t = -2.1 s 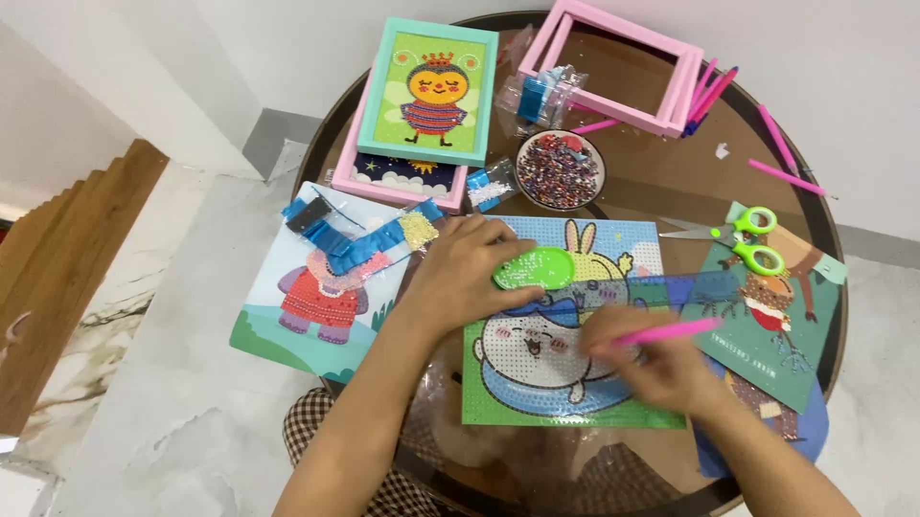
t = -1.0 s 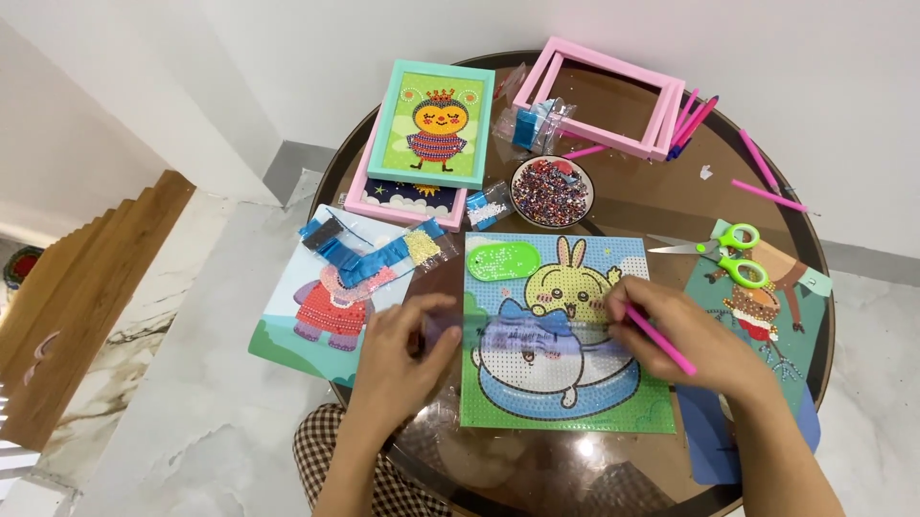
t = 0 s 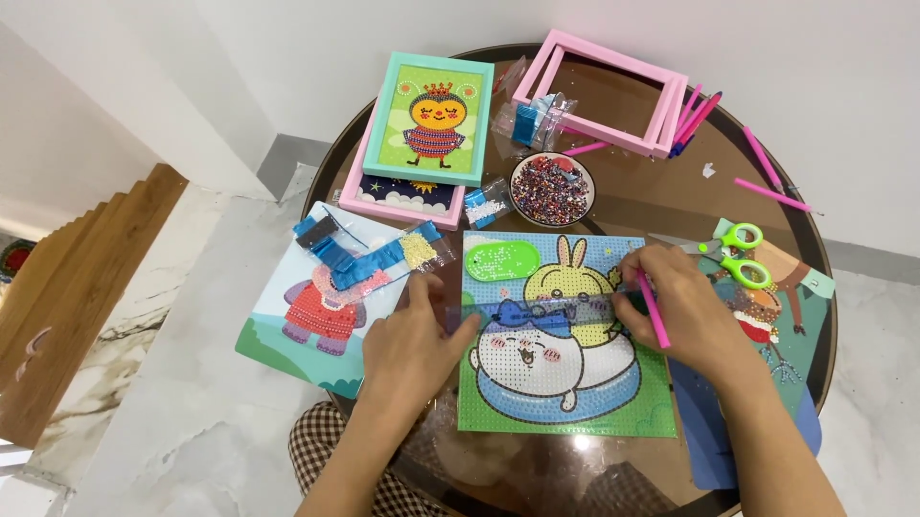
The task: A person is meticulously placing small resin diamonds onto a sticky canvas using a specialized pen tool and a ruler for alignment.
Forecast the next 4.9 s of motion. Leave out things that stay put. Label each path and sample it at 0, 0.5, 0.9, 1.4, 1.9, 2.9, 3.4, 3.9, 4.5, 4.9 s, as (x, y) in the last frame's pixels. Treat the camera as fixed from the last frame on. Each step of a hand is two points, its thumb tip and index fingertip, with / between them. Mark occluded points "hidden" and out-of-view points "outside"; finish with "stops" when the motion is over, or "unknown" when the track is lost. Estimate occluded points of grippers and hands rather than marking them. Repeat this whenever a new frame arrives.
pink diamond painting pen: (651, 307) (685, 298) (629, 292) (638, 297) (621, 297) (602, 368) (584, 377) (583, 380) (678, 312) (677, 328)
green oval bead tray: (502, 260) (506, 256) (513, 260) (549, 300) (544, 299) (533, 284) (531, 284) (532, 285) (518, 271) (502, 267)
transparent blue ruler: (546, 312) (567, 304) (617, 302) (612, 296) stops
left hand: (481, 325)/(438, 296) (502, 280)/(486, 237) (506, 285)/(496, 241) (548, 322)/(537, 280) (549, 321)/(534, 281) (539, 309)/(519, 265) (538, 309)/(518, 264) (539, 309)/(519, 265) (528, 295)/(510, 251) (505, 282)/(484, 237)
right hand: (616, 300)/(628, 286) (671, 278)/(666, 266) (602, 287)/(595, 279) (580, 295)/(603, 296) (571, 296)/(588, 294) (549, 375)/(576, 388) (540, 384)/(564, 390) (540, 386)/(564, 390) (630, 306)/(647, 310) (623, 312)/(644, 323)

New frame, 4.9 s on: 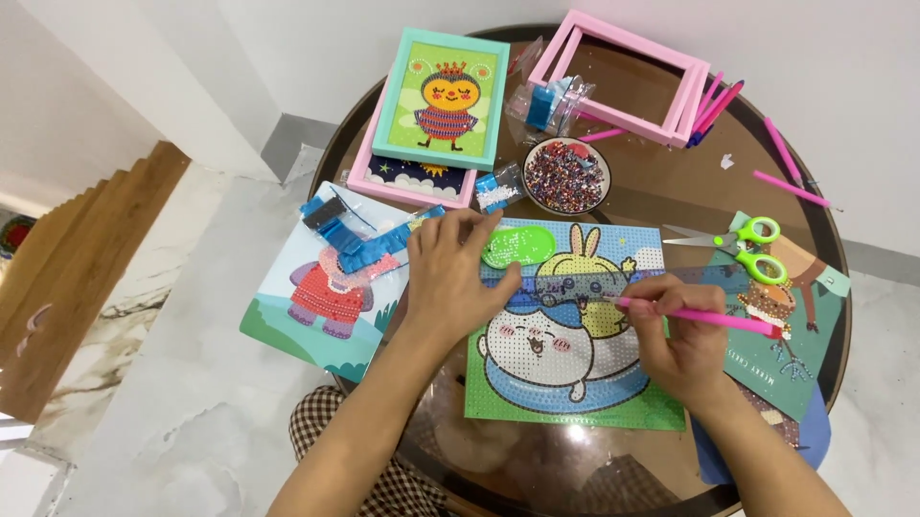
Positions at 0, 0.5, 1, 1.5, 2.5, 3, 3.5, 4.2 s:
pink diamond painting pen: (693, 314) (678, 269) (632, 331) (664, 292) (649, 286) (655, 278) (660, 276) (650, 262)
transparent blue ruler: (627, 286) (559, 299) (536, 371) (564, 296) (635, 268) (604, 263) (595, 264) (614, 266)
left hand: (517, 265)/(497, 218) (466, 291)/(475, 281) (437, 337)/(434, 322) (461, 287)/(455, 265) (540, 273)/(536, 260) (549, 280)/(552, 290) (547, 290)/(548, 300) (544, 279)/(537, 280)
right hand: (638, 297)/(659, 309) (647, 265)/(664, 260) (589, 370)/(624, 340) (620, 299)/(648, 288) (626, 280)/(616, 266) (628, 273)/(613, 262) (634, 266)/(618, 255) (616, 278)/(606, 265)

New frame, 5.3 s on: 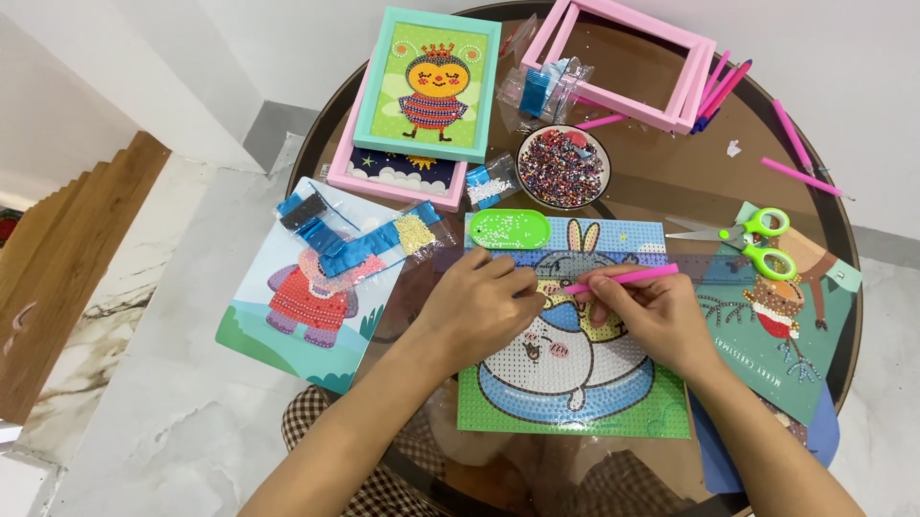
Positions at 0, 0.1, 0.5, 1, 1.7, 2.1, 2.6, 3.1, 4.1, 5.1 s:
pink diamond painting pen: (620, 279) (620, 279) (619, 279) (626, 274) (641, 269) (641, 276) (604, 318) (594, 324) (591, 324) (627, 337)
left hand: (539, 289)/(520, 309) (538, 290)/(519, 310) (538, 288)/(521, 308) (537, 292)/(526, 307) (538, 270)/(532, 267) (527, 262)/(524, 263) (524, 261)/(524, 260) (527, 261)/(524, 257) (525, 261)/(522, 256) (526, 260)/(527, 249)
right hand: (596, 284)/(578, 286) (595, 285)/(578, 286) (595, 284)/(575, 285) (604, 280)/(582, 279) (618, 272)/(597, 272) (620, 279)/(595, 282) (585, 327)/(563, 336) (574, 342)/(557, 349) (572, 343)/(554, 349) (589, 345)/(586, 369)

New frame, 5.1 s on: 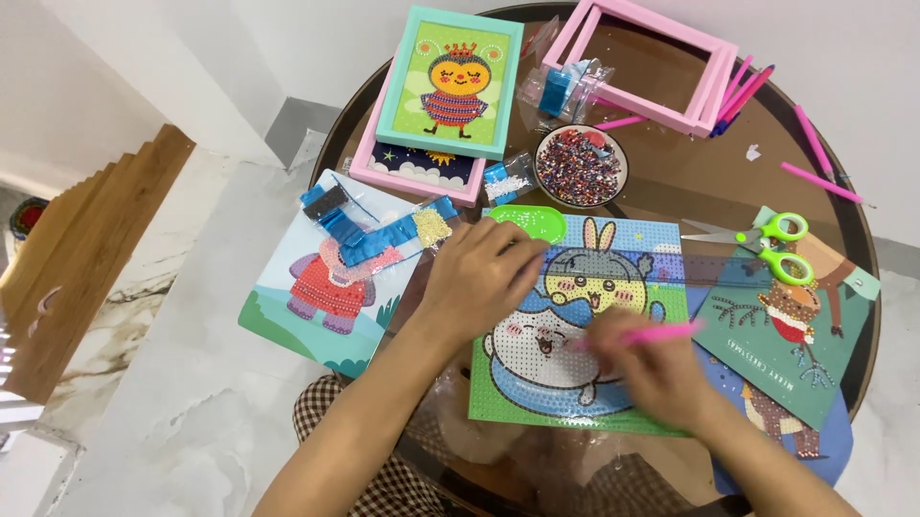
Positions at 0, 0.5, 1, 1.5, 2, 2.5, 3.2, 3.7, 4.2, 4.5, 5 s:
pink diamond painting pen: (641, 336) (692, 280) (676, 283) (638, 292) (637, 295) (648, 286) (655, 283) (660, 280) (620, 359) (602, 360) (600, 358)
green oval bead tray: (528, 223) (529, 226) (531, 234) (565, 276) (566, 278) (568, 279) (567, 279) (566, 278) (554, 262) stops
left hand: (543, 257)/(545, 246) (523, 253)/(509, 196) (530, 260)/(522, 211) (555, 300)/(561, 253) (557, 303)/(564, 255) (557, 302)/(563, 257) (557, 302)/(561, 256) (558, 304)/(561, 257) (549, 287)/(549, 238) stops
right hand: (603, 342)/(599, 366) (655, 276)/(653, 259) (631, 282)/(636, 270) (608, 288)/(602, 280) (606, 289)/(600, 281) (618, 280)/(613, 275) (625, 276)/(618, 275) (631, 275)/(623, 272) (581, 363)/(569, 359) (574, 366)/(562, 359) (572, 363)/(561, 359)

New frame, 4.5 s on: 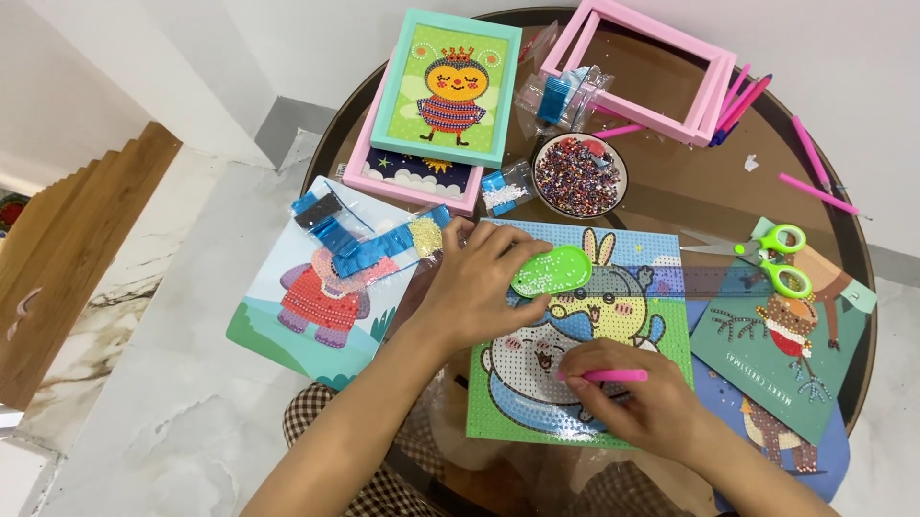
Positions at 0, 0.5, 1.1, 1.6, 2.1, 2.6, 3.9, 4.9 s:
pink diamond painting pen: (604, 376) (602, 374) (748, 292) (698, 259) (698, 261) (709, 351) (672, 246) (635, 240)
green oval bead tray: (552, 271) (552, 271) (541, 258) (524, 245) (524, 245) (524, 245) (534, 251) (521, 249)
transparent blue ruler: (632, 280) (632, 280) (632, 280) (598, 281) (587, 289) (557, 380) (635, 306) (635, 306)
left hand: (547, 298)/(546, 248) (548, 297)/(547, 248) (538, 286)/(537, 235) (523, 265)/(520, 208) (486, 255)/(468, 257) (476, 361)/(447, 339) (532, 273)/(522, 227) (519, 270)/(506, 225)
right hand: (576, 382)/(563, 374) (573, 379)/(562, 374) (707, 290)/(682, 297) (679, 277)/(684, 252) (673, 285)/(701, 272) (659, 369)/(718, 350) (616, 249)/(608, 243) (596, 251)/(583, 250)

